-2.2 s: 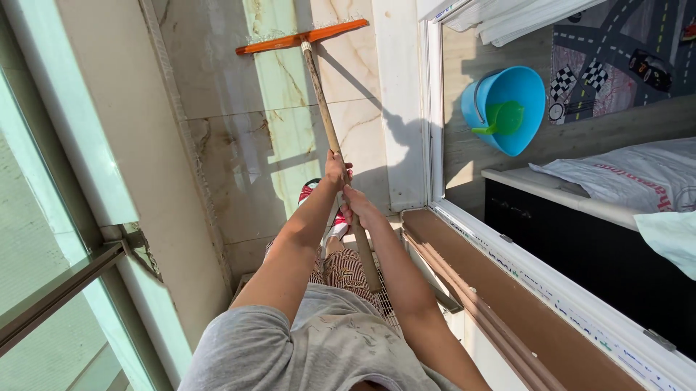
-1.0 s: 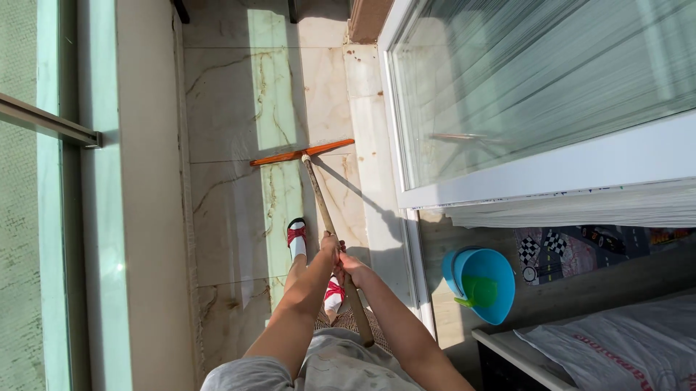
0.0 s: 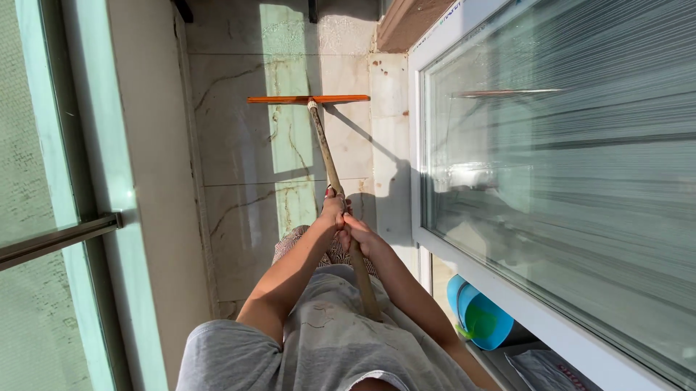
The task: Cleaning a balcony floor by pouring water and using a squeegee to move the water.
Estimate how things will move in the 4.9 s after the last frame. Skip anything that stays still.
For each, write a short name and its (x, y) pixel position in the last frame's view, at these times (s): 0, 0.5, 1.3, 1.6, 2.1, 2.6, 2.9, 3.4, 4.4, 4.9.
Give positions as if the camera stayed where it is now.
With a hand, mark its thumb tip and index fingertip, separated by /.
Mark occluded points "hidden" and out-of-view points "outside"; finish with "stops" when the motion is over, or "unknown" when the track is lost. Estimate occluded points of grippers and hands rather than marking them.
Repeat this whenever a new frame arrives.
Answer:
orange floor squeegee with wooden handle: (328, 161) (328, 88) (328, 62) (348, 61) (377, 71) (366, 71) (344, 76) (312, 161) (293, 337) outside
left hand: (340, 192)/(336, 185) (336, 126)/(331, 123) (345, 116)/(338, 113) (367, 103)/(363, 105) (401, 105)/(397, 104) (395, 106)/(384, 107) (373, 104)/(372, 104) (347, 175)/(344, 172) (330, 346)/(320, 335) outside
right hand: (343, 213)/(340, 226) (337, 141)/(337, 153) (352, 120)/(348, 136) (379, 106)/(377, 122) (419, 106)/(420, 121) (413, 109)/(417, 122) (393, 94)/(392, 103) (354, 191)/(354, 204) outside outside

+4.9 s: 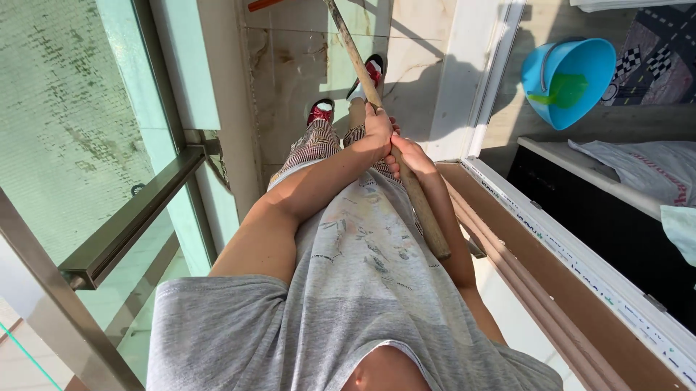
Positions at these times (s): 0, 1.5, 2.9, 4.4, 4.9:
orange floor squeegee with wooden handle: (356, 60) (325, 155) outside outside outside
left hand: (381, 108)/(370, 102) (336, 182)/(332, 174) outside outside outside
right hand: (394, 132)/(389, 151) (338, 207)/(334, 222) outside outside outside

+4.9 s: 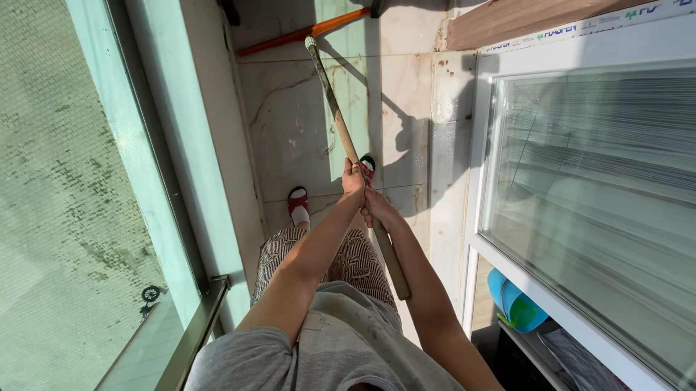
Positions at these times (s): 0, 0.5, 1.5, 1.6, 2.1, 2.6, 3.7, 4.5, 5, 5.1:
orange floor squeegee with wooden handle: (341, 126) (372, 61) (369, 87) (372, 80) (376, 89) (372, 94) (360, 148) (438, 153) (469, 129) (485, 129)
left hand: (356, 164)/(347, 154) (378, 91)/(367, 86) (371, 133)/(364, 124) (373, 120)/(366, 111) (375, 120)/(368, 110) (372, 132)/(365, 122) (370, 196)/(361, 186) (451, 203)/(437, 194) (458, 162)/(451, 141) (484, 166)/(484, 136)
right hand: (366, 186)/(363, 202) (391, 111)/(389, 129) (378, 156)/(371, 169) (379, 143)/(373, 156) (380, 145)/(374, 157) (377, 157)/(372, 169) (385, 221)/(379, 234) (477, 227)/(470, 239) (489, 164)/(488, 182) (492, 157)/(494, 175)

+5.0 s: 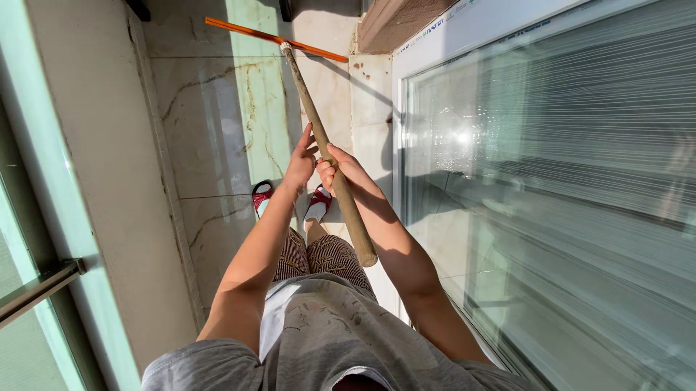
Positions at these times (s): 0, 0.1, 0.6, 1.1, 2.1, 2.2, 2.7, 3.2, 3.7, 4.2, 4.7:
orange floor squeegee with wooden handle: (310, 111) (297, 103) (284, 64) outside outside outside outside outside (189, 44) (170, 197) (239, 328)
left hand: (313, 147)/(308, 126) (313, 143)/(299, 110) (296, 68)/(289, 57) outside outside outside outside outside (252, 56)/(225, 29) (214, 146)/(188, 159) (246, 313)/(235, 321)
right hand: (327, 144)/(323, 162) (310, 132)/(308, 148) (313, 69)/(293, 76) outside outside outside outside outside (149, 7)/outside (80, 232)/(109, 184) outside

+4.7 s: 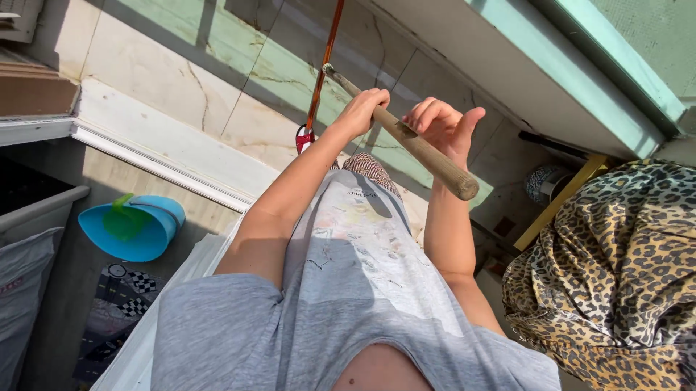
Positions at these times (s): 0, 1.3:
orange floor squeegee with wooden handle: (364, 101) outside
left hand: (372, 117)/(378, 109) outside
right hand: (468, 121)/(420, 121) outside

